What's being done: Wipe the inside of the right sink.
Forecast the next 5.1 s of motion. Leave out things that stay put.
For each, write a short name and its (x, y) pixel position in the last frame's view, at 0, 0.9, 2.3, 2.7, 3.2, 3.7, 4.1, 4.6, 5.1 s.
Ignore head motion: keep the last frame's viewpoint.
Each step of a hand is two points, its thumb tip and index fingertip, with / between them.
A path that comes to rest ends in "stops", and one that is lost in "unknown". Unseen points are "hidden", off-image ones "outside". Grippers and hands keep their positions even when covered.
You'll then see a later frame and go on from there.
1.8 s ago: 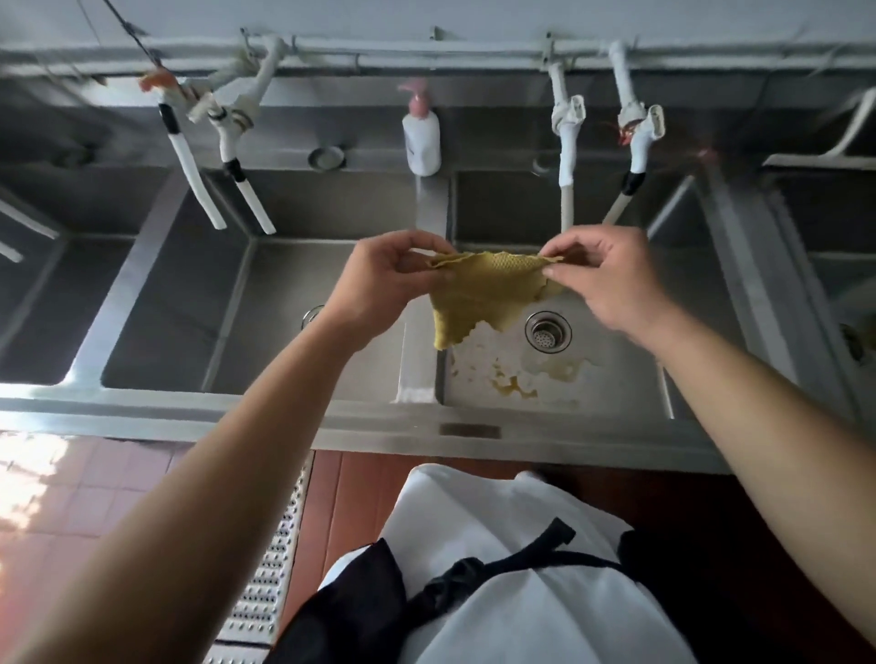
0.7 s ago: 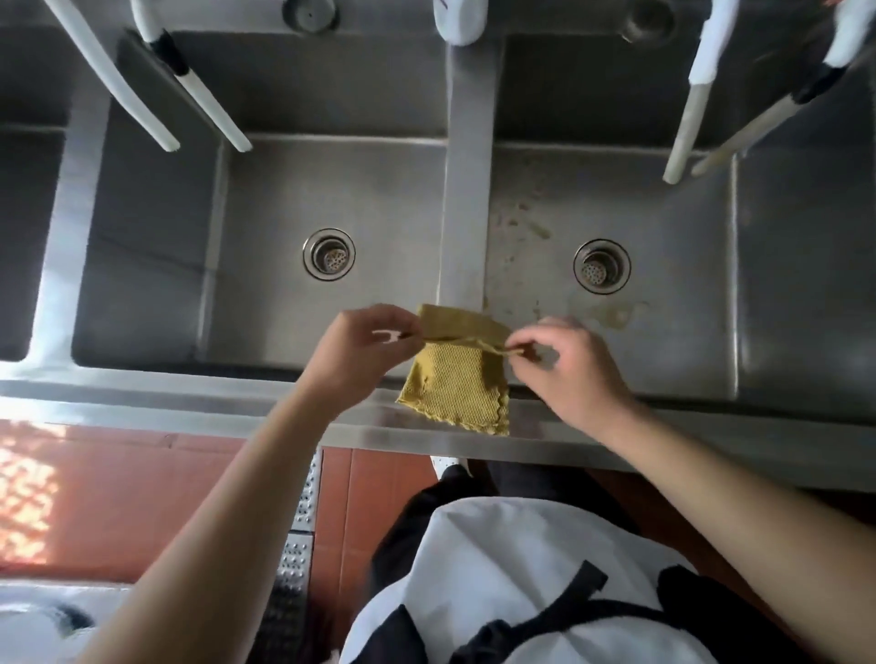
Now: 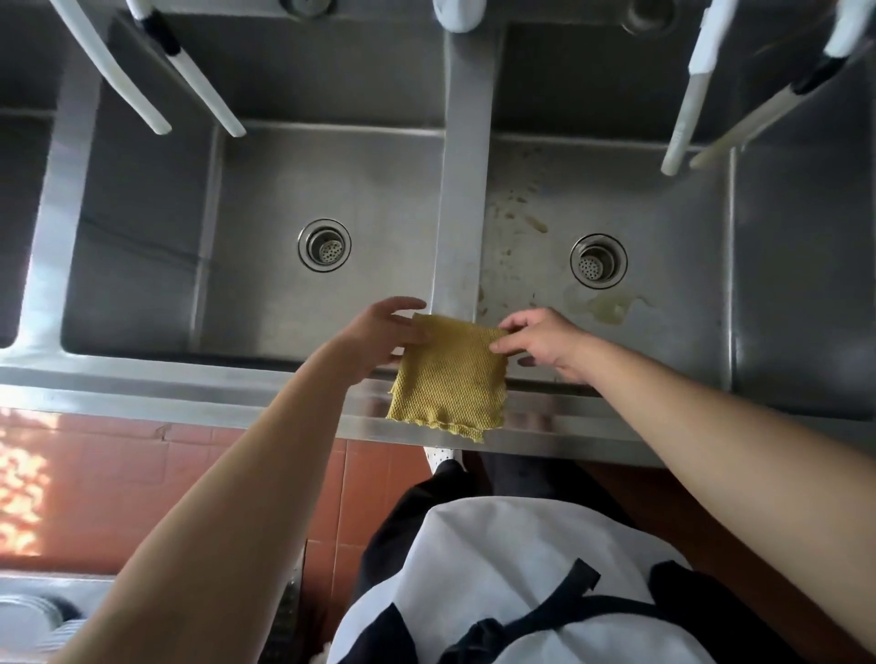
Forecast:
yellow cleaning cloth: (450, 375) (542, 350) (428, 425) (443, 412) (569, 364) (622, 262) (597, 152) (547, 152) (522, 209)
left hand: (430, 340)/(429, 312) (466, 246)/(472, 201) (412, 454)/(423, 416) (401, 420)/(428, 399) (599, 326)/(625, 315) (513, 176)/(495, 130) (512, 159)/(485, 110) (503, 160)/(484, 108) (501, 163)/(484, 108)
right hand: (487, 350)/(488, 339) (662, 250)/(671, 236) (453, 442)/(450, 407) (470, 428)/(455, 410) (584, 401)/(568, 339) (620, 245)/(617, 246) (596, 166)/(607, 144) (505, 170)/(519, 145) (499, 240)/(493, 214)

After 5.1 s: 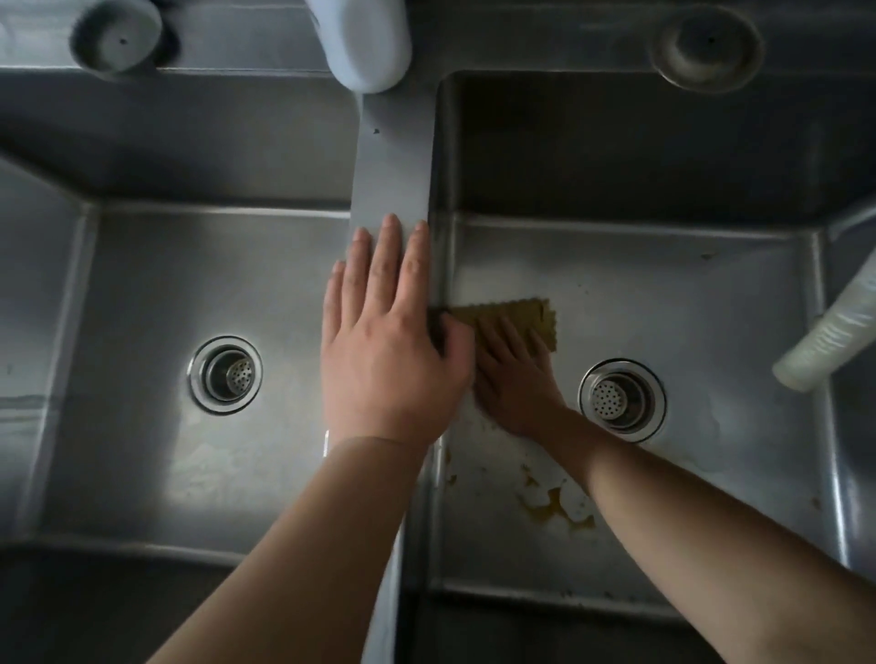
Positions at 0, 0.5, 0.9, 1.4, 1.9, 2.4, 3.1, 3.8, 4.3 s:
yellow cleaning cloth: (506, 324) (509, 240) (498, 396) (489, 394) (482, 497) (471, 552) (533, 511) (463, 510) (618, 552)
left hand: (446, 317)/(412, 222) (442, 316)/(409, 223) (449, 309)/(411, 222) (447, 311)/(411, 221) (442, 311)/(412, 221) (444, 362)/(410, 256) (417, 594)/(405, 506) (405, 605)/(403, 520) (409, 603)/(404, 521)
right hand: (473, 369)/(464, 329) (475, 283)/(471, 236) (459, 454)/(450, 410) (478, 437)/(459, 402) (486, 575)/(466, 550) (479, 554)/(476, 509) (570, 555)/(551, 540) (479, 578)/(455, 550) (656, 614)/(622, 590)

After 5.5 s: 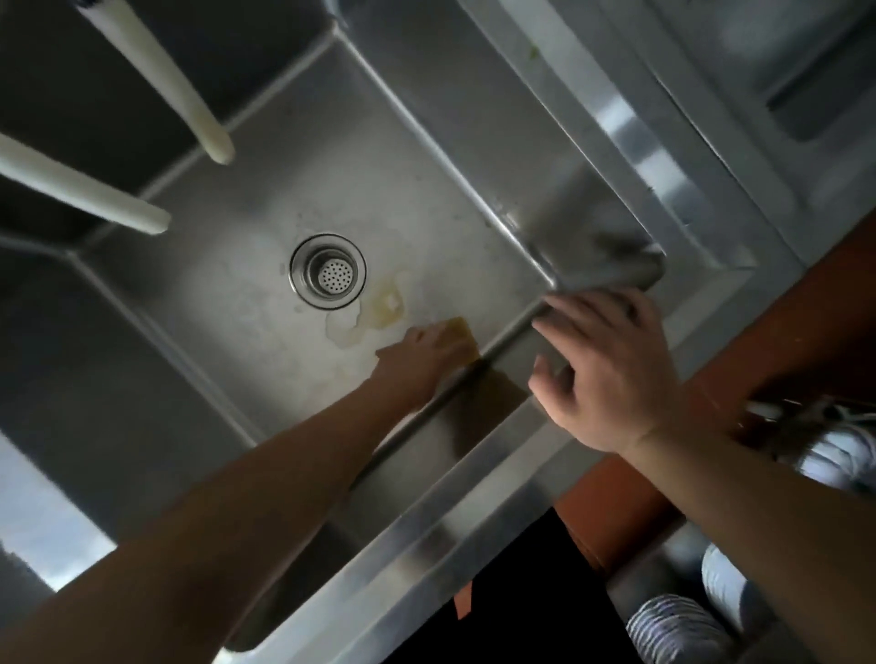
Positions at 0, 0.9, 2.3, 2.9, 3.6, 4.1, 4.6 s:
yellow cleaning cloth: (457, 342) (502, 319) (479, 300) (371, 289) (383, 399) (360, 402) (347, 303)
left hand: (431, 372)/(465, 339) (490, 356)/(509, 318) (481, 345)/(490, 299) (352, 334)/(381, 293) (364, 433)/(391, 425) (378, 418)/(362, 388) (361, 313)/(347, 306)
right hand: (541, 354)/(544, 328) (556, 344)/(557, 342) (549, 348)/(548, 328) (553, 346)/(551, 327) (553, 343)/(551, 330) (540, 355)/(540, 324) (547, 349)/(541, 323)

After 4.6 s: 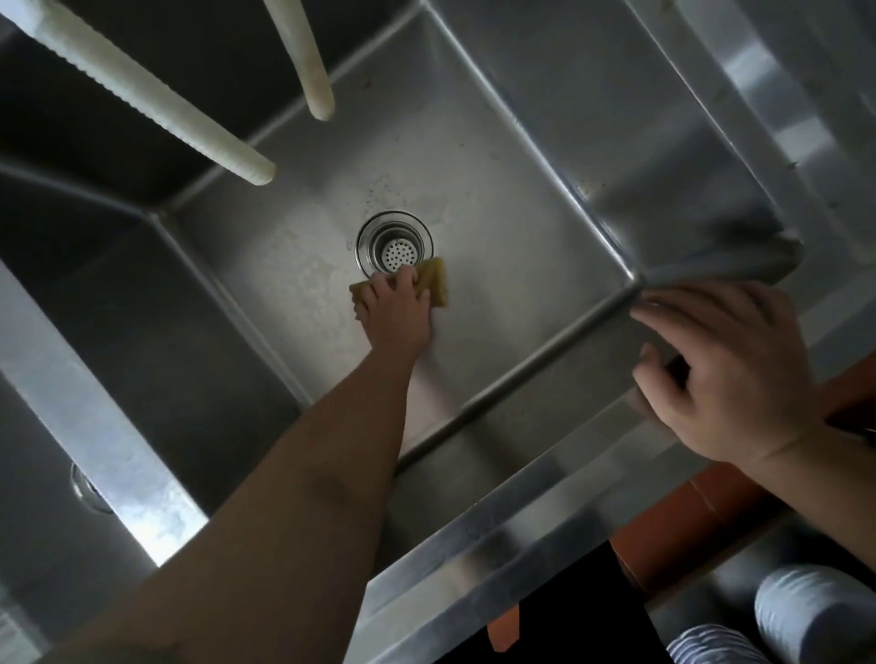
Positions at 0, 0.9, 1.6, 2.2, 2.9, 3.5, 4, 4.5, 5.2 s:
yellow cleaning cloth: (411, 283) (487, 357) (407, 239) (553, 236) (482, 228) (359, 62) (370, 184) (301, 270) (419, 114)
left hand: (425, 295)/(411, 286) (499, 365)/(486, 342) (395, 244)/(382, 236) (535, 233)/(543, 206) (417, 327)/(409, 312) (367, 337)/(317, 325) stops
right hand: (650, 340)/(641, 313) (659, 341)/(650, 318) (656, 345)/(647, 322) (643, 241)/(616, 184) (481, 225)/(472, 216) (370, 91)/(368, 61) (371, 157)/(343, 173) (314, 251)/(294, 264) (441, 125)/(424, 98)

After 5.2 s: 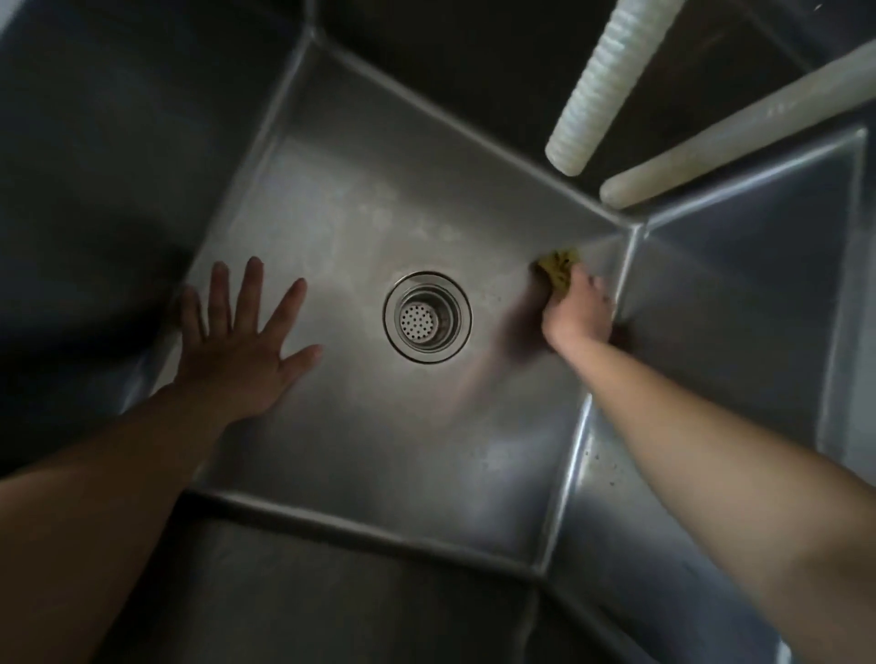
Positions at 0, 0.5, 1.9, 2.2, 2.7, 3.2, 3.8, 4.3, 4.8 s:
yellow cleaning cloth: (558, 270) (443, 269) (464, 361) (474, 331) (466, 281) (460, 265) (470, 285) (462, 316) (463, 293)
left hand: (323, 343)/(301, 280) (321, 343)/(297, 278) (438, 342)/(467, 301) (444, 323)/(477, 299) (439, 301)/(461, 262) (435, 296)/(456, 288) (470, 301)/(453, 301) (439, 346)/(492, 252) (444, 284)/(444, 290)
right hand: (562, 296)/(572, 267) (450, 261)/(445, 243) (493, 343)/(457, 325) (506, 326)/(485, 304) (496, 278)/(488, 280) (474, 284)/(476, 283) (467, 314)/(470, 296) (478, 326)/(488, 297) (450, 313)/(464, 287)

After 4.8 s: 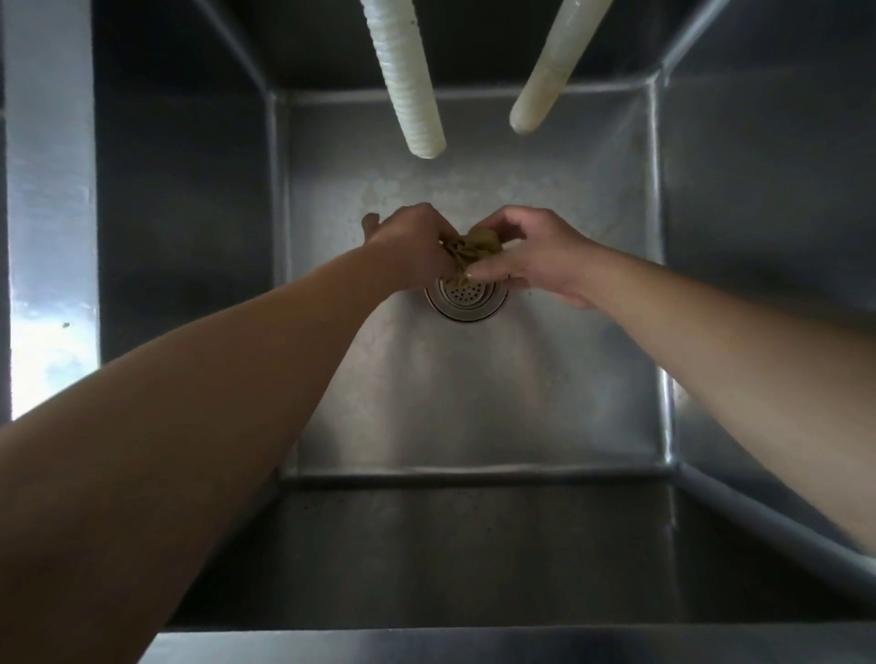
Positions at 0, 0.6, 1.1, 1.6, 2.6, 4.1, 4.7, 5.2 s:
yellow cleaning cloth: (474, 252) (463, 260) (504, 269) (534, 302) (626, 126) (563, 378) (564, 348) (536, 220)
left hand: (455, 251)/(460, 255) (463, 272)/(465, 271) (493, 295)/(496, 251) (535, 304)/(532, 294) (404, 372)/(393, 335) (430, 409)/(370, 331) (432, 411)/(370, 328) (421, 408)/(370, 327)
right hand: (466, 276)/(472, 247) (486, 244)/(471, 246) (504, 292)/(512, 258) (537, 315)/(529, 276) (592, 195)/(602, 164) (531, 409)/(554, 382) (539, 364)/(564, 355) (500, 262)/(538, 218)

